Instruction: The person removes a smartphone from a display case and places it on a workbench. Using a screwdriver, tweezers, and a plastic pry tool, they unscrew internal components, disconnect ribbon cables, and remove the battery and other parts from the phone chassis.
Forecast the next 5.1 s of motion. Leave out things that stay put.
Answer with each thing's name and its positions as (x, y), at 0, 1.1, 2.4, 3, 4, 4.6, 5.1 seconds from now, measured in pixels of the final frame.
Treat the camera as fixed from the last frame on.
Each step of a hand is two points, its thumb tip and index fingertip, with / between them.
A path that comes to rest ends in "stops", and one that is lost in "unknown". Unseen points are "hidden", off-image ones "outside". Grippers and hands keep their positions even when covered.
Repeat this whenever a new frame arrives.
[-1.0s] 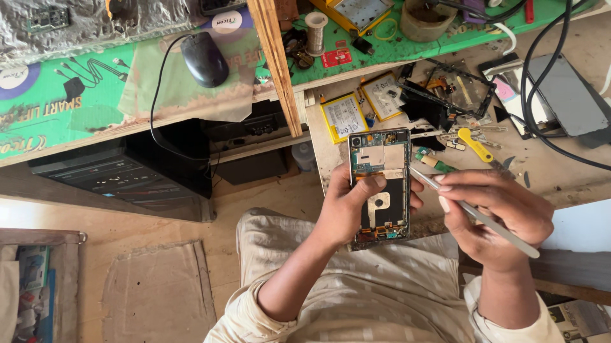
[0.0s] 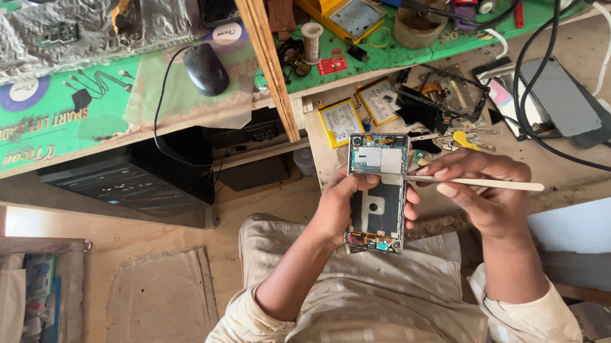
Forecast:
opened smartphone with exposed circuit board: (377, 193) (381, 191) (383, 193) (386, 194) (376, 202) (369, 210) (365, 214)
metal tweezers: (473, 182) (432, 193) hidden (433, 211) (488, 192) (462, 199) (451, 208)
left hand: (372, 178)/(406, 177) (385, 178)/(388, 164) (389, 184)/(386, 135) (384, 194)/(389, 135) (373, 189)/(402, 181) (360, 194)/(393, 196) (352, 196)/(383, 202)
right hand: (444, 184)/(444, 180) (401, 181)/(405, 160) (392, 180)/(424, 150) (398, 181)/(446, 183) (445, 177)/(445, 171) (419, 193)/(418, 185) (411, 204)/(410, 196)

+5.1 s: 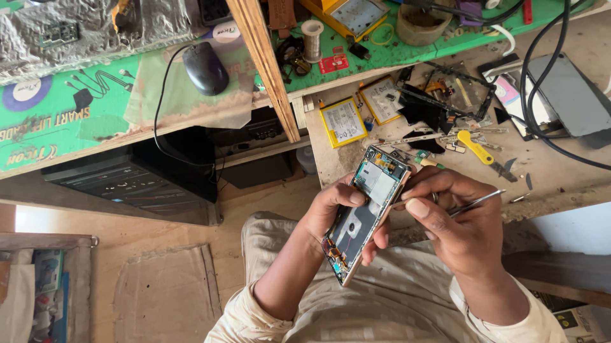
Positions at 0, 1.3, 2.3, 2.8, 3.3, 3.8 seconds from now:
opened smartphone with exposed circuit board: (368, 213) (386, 198) (391, 207) (390, 204) (391, 208) (411, 222)
metal tweezers: (456, 209) (477, 194) (453, 203) (436, 214) (446, 208) (477, 226)
left hand: (355, 195)/(387, 201) (385, 189)/(399, 161) (398, 202)/(398, 141) (391, 206)/(392, 136) (399, 239)/(388, 136) (408, 270)/(416, 176)
right hand: (415, 204)/(414, 196) (426, 171)/(434, 159) (419, 179)/(442, 177) (406, 187)/(438, 184) (404, 186)/(441, 176) (431, 218)/(472, 219)

